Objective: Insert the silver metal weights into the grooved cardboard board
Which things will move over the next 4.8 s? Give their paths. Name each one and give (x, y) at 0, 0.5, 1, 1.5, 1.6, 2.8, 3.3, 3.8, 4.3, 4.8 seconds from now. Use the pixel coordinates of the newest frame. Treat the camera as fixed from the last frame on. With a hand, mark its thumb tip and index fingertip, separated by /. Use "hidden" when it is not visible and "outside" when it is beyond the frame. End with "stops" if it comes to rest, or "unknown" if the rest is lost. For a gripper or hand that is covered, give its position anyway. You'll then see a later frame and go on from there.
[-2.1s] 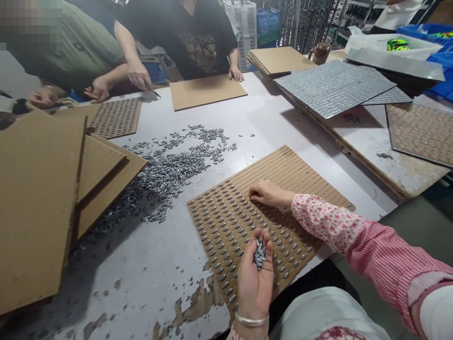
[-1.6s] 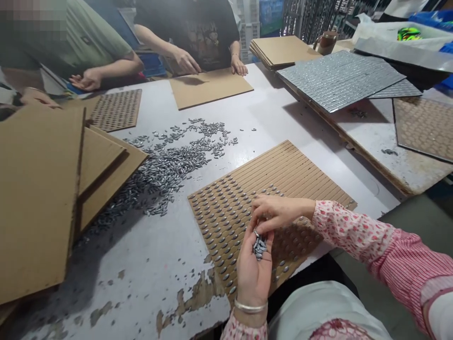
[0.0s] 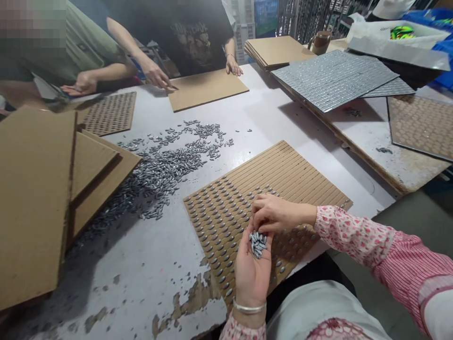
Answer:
handful of silver metal weights: (258, 244) (262, 246) (260, 249) (266, 244) (267, 245) (252, 241) (251, 242) (249, 238) (249, 240) (253, 239)
left hand: (248, 231)/(251, 222) (261, 229)/(260, 225) (258, 233)/(260, 227) (262, 233)/(262, 227) (262, 233)/(262, 226) (246, 227)/(249, 220) (248, 229)/(247, 221) (245, 226)/(243, 219) (247, 227)/(246, 218) (249, 226)/(250, 221)
right hand: (258, 235)/(255, 232) (262, 224)/(263, 223) (264, 180)/(267, 180) (263, 182)/(266, 181) (264, 181)/(266, 181) (248, 214)/(251, 214) (245, 189)/(250, 188) (245, 210)/(249, 209) (252, 184)/(252, 185) (252, 185)/(254, 185)

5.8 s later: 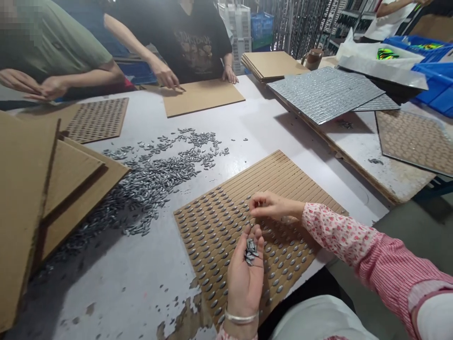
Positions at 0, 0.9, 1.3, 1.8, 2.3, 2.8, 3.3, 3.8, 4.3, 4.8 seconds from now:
handful of silver metal weights: (251, 249) (251, 253) (246, 253) (245, 258) (243, 260) (244, 259) (248, 258) (246, 254) (249, 255) (249, 258)
left hand: (247, 238)/(248, 229) (243, 240)/(246, 229) (238, 242)/(239, 231) (241, 244)/(241, 239) (239, 240)/(240, 238) (241, 243)/(241, 233) (244, 242)/(243, 237) (241, 240)/(244, 233) (245, 241)/(247, 232) (245, 240)/(245, 235)
right hand: (252, 213)/(254, 214) (252, 197)/(255, 197) (242, 237)/(241, 236) (237, 198)/(239, 198) (237, 225)/(237, 222) (244, 196)/(246, 198) (245, 199)/(248, 199) (245, 222)/(247, 223) (253, 188)/(255, 188) (255, 191)/(258, 191)

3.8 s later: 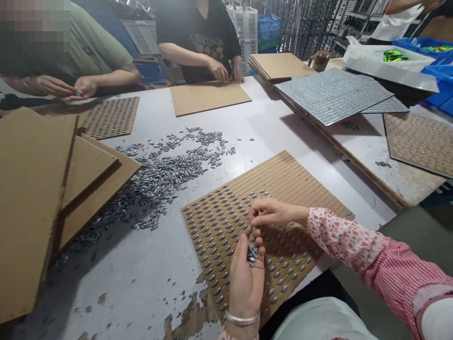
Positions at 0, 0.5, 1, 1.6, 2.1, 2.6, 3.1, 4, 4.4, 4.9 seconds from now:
right hand: (252, 220)/(253, 220) (258, 187)/(261, 187) (261, 190)/(264, 190) (245, 193)/(243, 194) (241, 195)/(242, 195) (248, 217)/(248, 217) (249, 188)/(250, 189) (251, 219)/(251, 221) (249, 233)/(250, 231) (256, 183)/(253, 184)

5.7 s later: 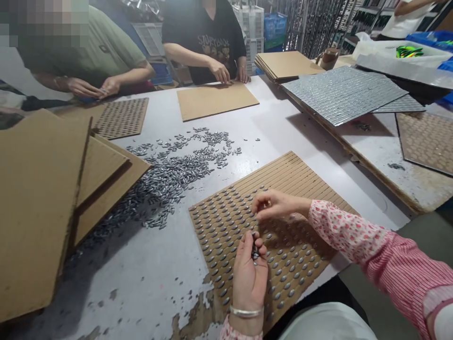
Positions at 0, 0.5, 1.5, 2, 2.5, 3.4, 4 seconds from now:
right hand: (256, 217)/(255, 213) (247, 189)/(251, 191) (248, 206)/(250, 207) (252, 184)/(251, 186) (252, 185)/(252, 186) (245, 190)/(247, 189) (250, 209)/(248, 206)

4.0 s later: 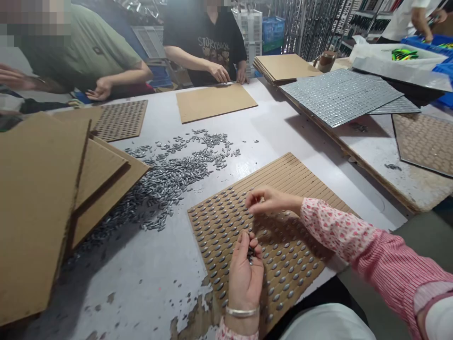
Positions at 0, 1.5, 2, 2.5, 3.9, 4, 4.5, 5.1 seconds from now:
left hand: (246, 237)/(247, 234) (244, 233)/(246, 225) (241, 236)/(242, 225) (235, 233)/(240, 223) (241, 230)/(245, 228) (241, 231)/(245, 226) (246, 234)/(247, 225) (241, 233)/(242, 227)
right hand: (248, 210)/(246, 208) (244, 220)/(246, 220) (240, 189)/(243, 189) (245, 241)/(245, 237) (244, 232)/(245, 230) (245, 218)/(247, 217) (255, 180)/(257, 181) (242, 224)/(243, 224)

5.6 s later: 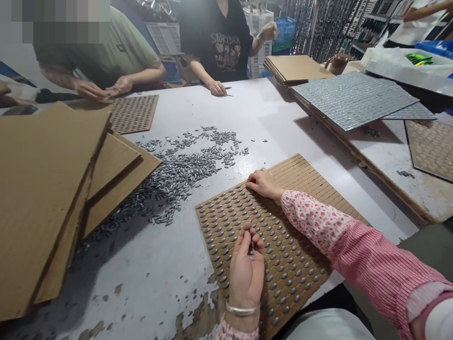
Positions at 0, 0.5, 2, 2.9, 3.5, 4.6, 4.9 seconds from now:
handful of silver metal weights: (252, 248) (251, 248) (253, 247) (252, 241) (248, 238) (248, 249) (245, 246)
left hand: (250, 234)/(248, 226) (249, 232)/(245, 229) (248, 231)/(246, 227) (248, 236)/(249, 227) (237, 231)/(242, 218) (240, 234)/(242, 229) (242, 240)/(241, 232)
right hand: (247, 184)/(249, 185) (250, 226)/(252, 224) (252, 224)/(253, 222) (250, 183)/(251, 182) (244, 228)/(244, 225) (241, 214)/(245, 217) (244, 179)/(246, 181)

